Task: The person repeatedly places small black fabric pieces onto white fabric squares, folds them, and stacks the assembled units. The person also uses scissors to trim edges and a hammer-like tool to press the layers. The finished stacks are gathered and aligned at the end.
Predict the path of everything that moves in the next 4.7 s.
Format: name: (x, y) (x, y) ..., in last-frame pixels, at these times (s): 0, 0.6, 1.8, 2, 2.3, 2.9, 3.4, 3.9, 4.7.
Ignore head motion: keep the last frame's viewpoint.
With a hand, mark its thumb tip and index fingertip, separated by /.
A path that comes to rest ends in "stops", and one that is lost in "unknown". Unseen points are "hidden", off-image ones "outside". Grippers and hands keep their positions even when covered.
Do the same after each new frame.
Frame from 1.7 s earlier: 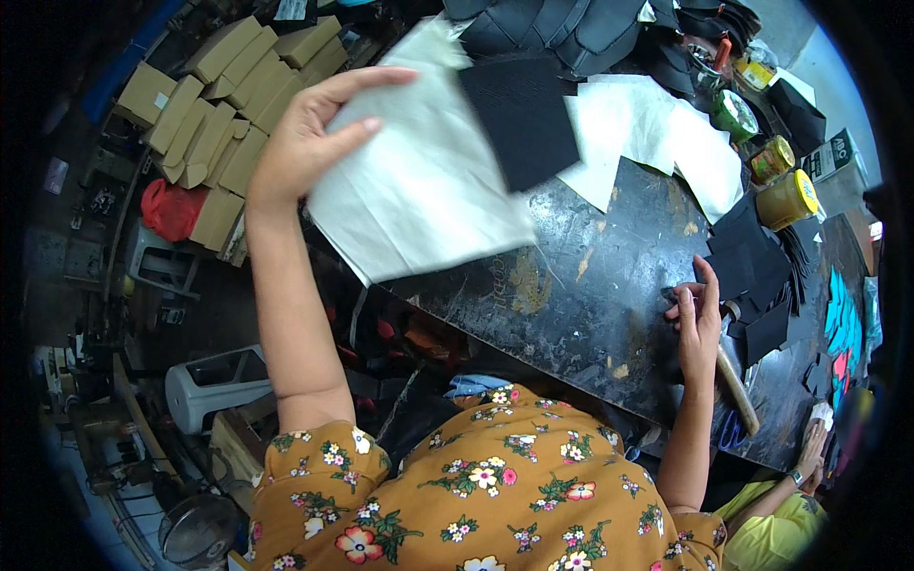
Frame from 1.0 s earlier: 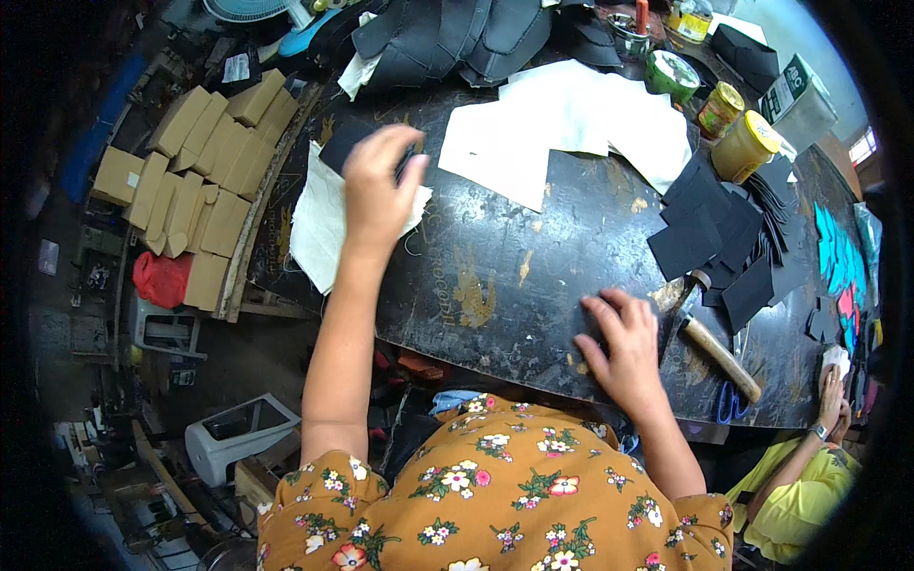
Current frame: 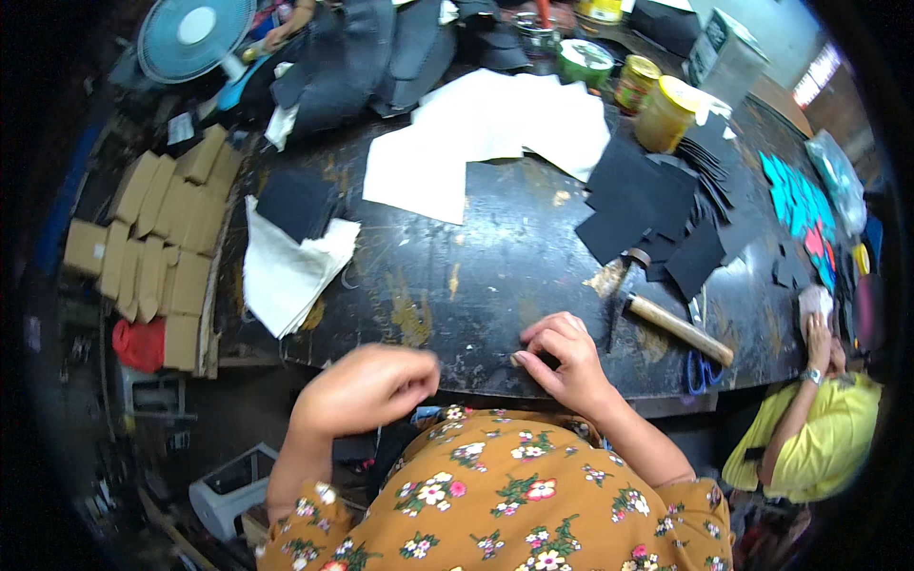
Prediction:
white fabric piece: (417, 174) (416, 178) (447, 275) stops
small black fabric piece: (611, 233) (603, 234) (526, 284) (526, 283) (526, 284) (530, 283) (515, 284) (523, 282) (523, 282)
white fabric piece: (471, 114) (471, 114) (471, 114) (471, 114) (471, 114) (471, 114) (471, 114) (471, 121) (495, 276)
left hand: (423, 387)/(428, 378) (461, 257)/(443, 209) (493, 305)/(492, 251) (499, 316)/(493, 249) (502, 323)/(491, 249) (504, 326)/(492, 248) (483, 279)/(479, 221) (431, 134)/(418, 135) (437, 270)/(441, 223)
right hand: (522, 359)/(534, 348) (629, 235)/(650, 222) (538, 271)/(529, 257) (540, 272)/(529, 258) (538, 272)/(527, 257) (539, 270)/(529, 254) (502, 307)/(495, 254) (537, 146)/(531, 120) (569, 201)/(560, 182)

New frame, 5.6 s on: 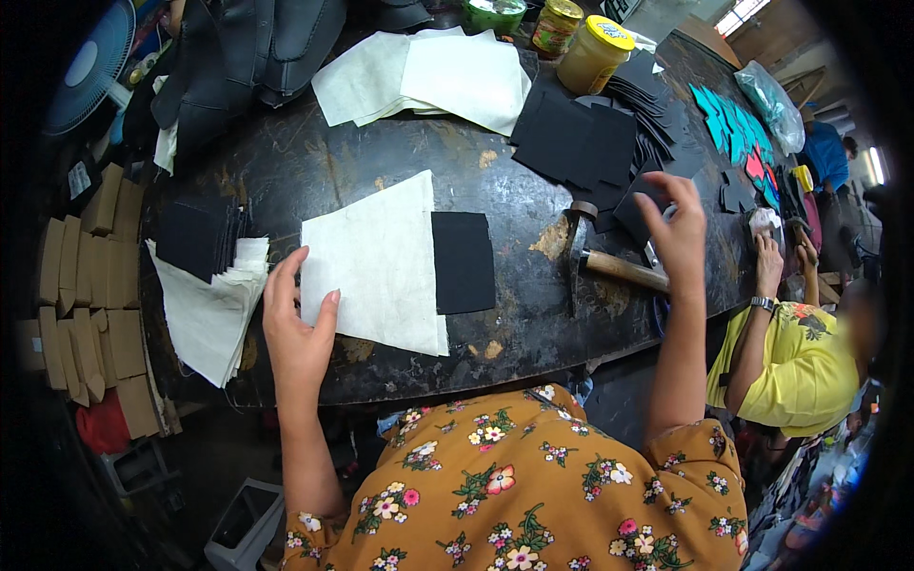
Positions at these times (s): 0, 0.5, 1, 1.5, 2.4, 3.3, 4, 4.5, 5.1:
small black fabric piece: (643, 208) (674, 190) (460, 256) (454, 273) (453, 268) stops
white fabric piece: (464, 79) (464, 79) (464, 79) (464, 79) (464, 79) (476, 81) (449, 94) (447, 82) (422, 109)
loose pile of white fabric pieces: (374, 80) (374, 80) (374, 80) (374, 80) (374, 80) (374, 80) (374, 80) (374, 80) (423, 56)
left hand: (330, 296)/(307, 253) (352, 287)/(348, 258) (414, 311)/(418, 292) (418, 324)/(430, 314) (416, 322)/(430, 314) (418, 318)/(419, 287) (392, 104)/(374, 50) (435, 11)/(427, 10) (400, 143)/(405, 133)
right hand: (636, 199)/(646, 181) (688, 177)/(701, 148) (478, 243)/(466, 228) (483, 263)/(464, 251) (456, 250)/(440, 207) (499, 54)/(523, 38) (474, 63)/(469, 23) (487, 62)/(488, 27) (492, 74)/(494, 71)

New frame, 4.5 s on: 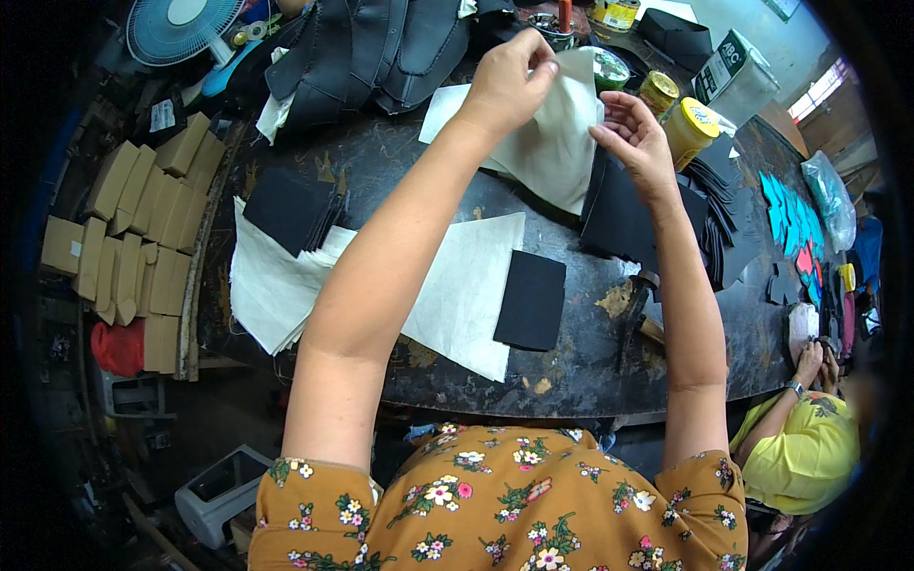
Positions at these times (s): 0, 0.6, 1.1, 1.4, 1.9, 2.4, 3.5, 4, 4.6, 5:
white fabric piece: (554, 136) (533, 156) (539, 175) (502, 219) (433, 224) (344, 233) (337, 347) (411, 380) (493, 433) (439, 422)
small black fabric piece: hidden hidden hidden hidden (476, 250) (454, 219) (428, 310) (471, 305) (495, 343) (625, 279)
small black fabric piece: hidden hidden hidden hidden (539, 299) (539, 299) (555, 306) (599, 221) stops
loose pile of white fabric pieces: (450, 114) (537, 106) (495, 120) (511, 128) (512, 157) (512, 139) (518, 159) stops
left hand: (557, 69)/(550, 65) (507, 182)/(514, 175) (532, 217)/(539, 210) (480, 223)/(484, 212) (424, 195)/(420, 186) (305, 205)/(292, 193) (292, 370)/(237, 332) (381, 413)/(330, 352) (391, 479)/(417, 446) (348, 484)/(331, 435)
right hand: (593, 126)/(597, 92) (590, 135)/(591, 131) (521, 125)/(536, 88) (535, 128)/(539, 89) (541, 167)/(544, 120) (574, 168)/(563, 150) (569, 284)/(568, 253) (490, 336)/(493, 241) (525, 366)/(519, 320) (660, 280)/(659, 257)

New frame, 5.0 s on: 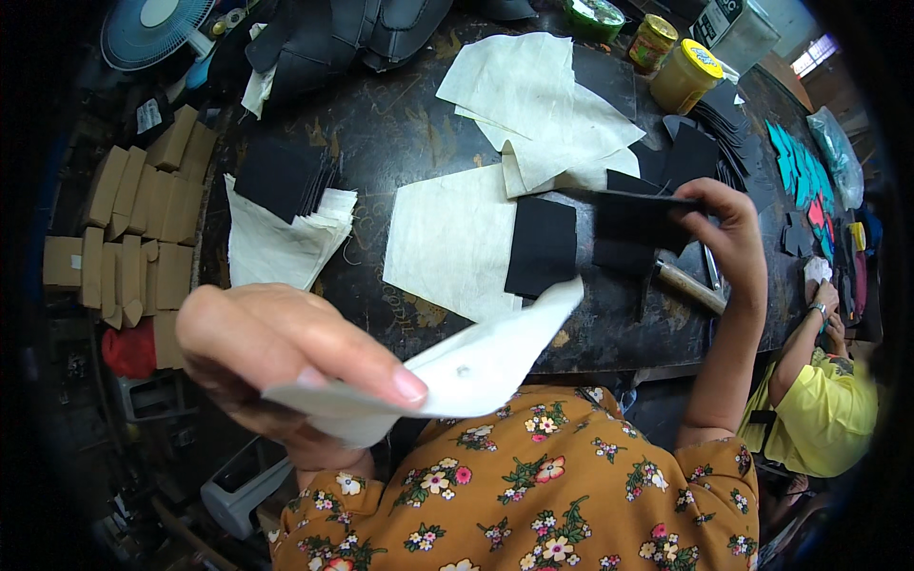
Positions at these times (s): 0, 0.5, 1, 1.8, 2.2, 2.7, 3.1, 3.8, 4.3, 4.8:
white fabric piece: (450, 374) (456, 419) (382, 328) (381, 266) (449, 229) (462, 232) (460, 236) (454, 241) (470, 230) (470, 230)
small black fabric piece: (643, 217) (656, 164) stops
white fabric piece: (571, 154) (571, 154) (553, 162) (556, 112) stops
loose pile of white fabric pieces: (514, 86) (514, 86) (497, 94) (524, 61) stops
left hand: (345, 458)/(313, 394) (372, 411)/(386, 392) (365, 365)/(371, 349) (397, 334)/(404, 308) (479, 161)/(475, 157) (485, 175)/(485, 159) (483, 172)/(482, 151) (398, 244)/(392, 214) (430, 227)/(427, 208) (489, 170)/(484, 166)
right hand: (679, 220)/(675, 196) (613, 123)/(618, 104) (570, 130)/(585, 110) (580, 169)/(523, 112) (494, 324)/(492, 272) (523, 323)/(512, 309) (517, 319)/(506, 310) (521, 315)/(510, 306) (548, 270)/(543, 254) (580, 251)/(577, 228)

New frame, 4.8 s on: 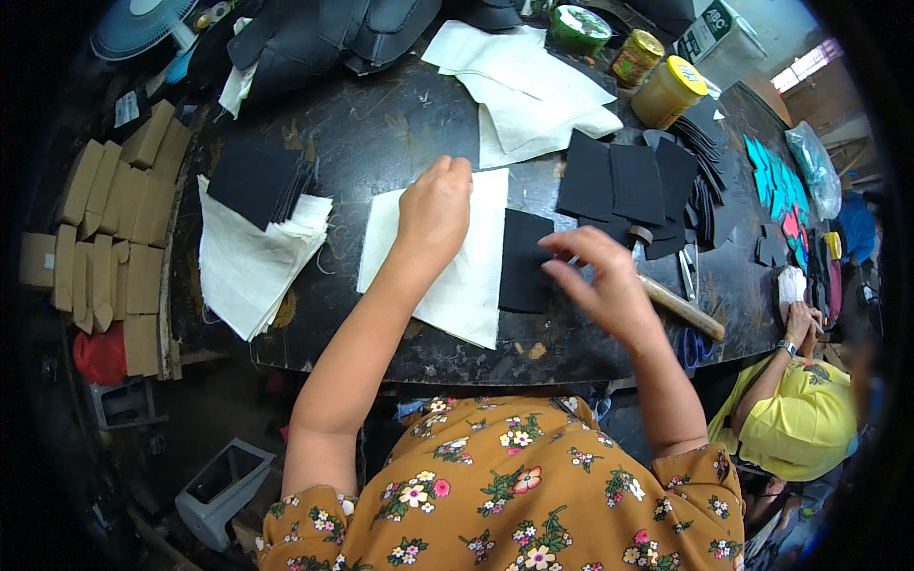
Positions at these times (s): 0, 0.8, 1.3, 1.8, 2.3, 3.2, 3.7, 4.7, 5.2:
small black fabric piece: (637, 184) (638, 185) (660, 198) (616, 256) (572, 203) (531, 253) (530, 255) (519, 253) (526, 263)
left hand: (465, 181)/(461, 177) (401, 415)/(401, 402) (589, 239)/(601, 213) (611, 248)/(608, 194) (536, 215)/(533, 183) (475, 266)/(471, 245) (499, 297)/(481, 244) (494, 298)/(476, 245) (500, 105)/(505, 79)
right hand: (554, 265)/(552, 243) (627, 180)/(644, 148) (672, 180)/(679, 164) (661, 289)/(668, 278) (599, 280)/(623, 165) (540, 271)/(534, 244) (537, 271)/(531, 243) (517, 265)/(509, 205) (600, 124)/(625, 133)

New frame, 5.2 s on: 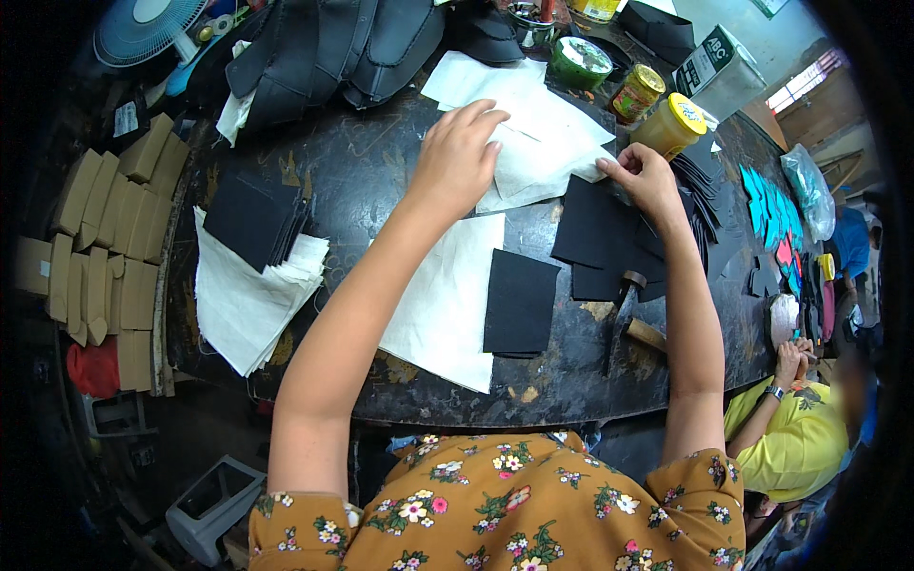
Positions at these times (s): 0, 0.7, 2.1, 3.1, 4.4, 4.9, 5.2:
small black fabric piece: (588, 224) (588, 224) (588, 224) (588, 224) (600, 238) (599, 236) (579, 260)
white fabric piece: (540, 166) (586, 146) (493, 215) (437, 247) (446, 310) stops
left hand: (499, 147)/(505, 119) (531, 133)/(537, 115) (525, 138)/(537, 141) (401, 147)/(407, 145) (457, 249)/(454, 218) (457, 293)/(461, 270) (479, 297)/(484, 266)
right hand: (598, 163)/(622, 171) (659, 133)/(663, 144) (608, 245)/(596, 172) (543, 284)/(538, 275) (622, 260)/(652, 264) (636, 238)/(646, 229) (613, 259)/(622, 240)

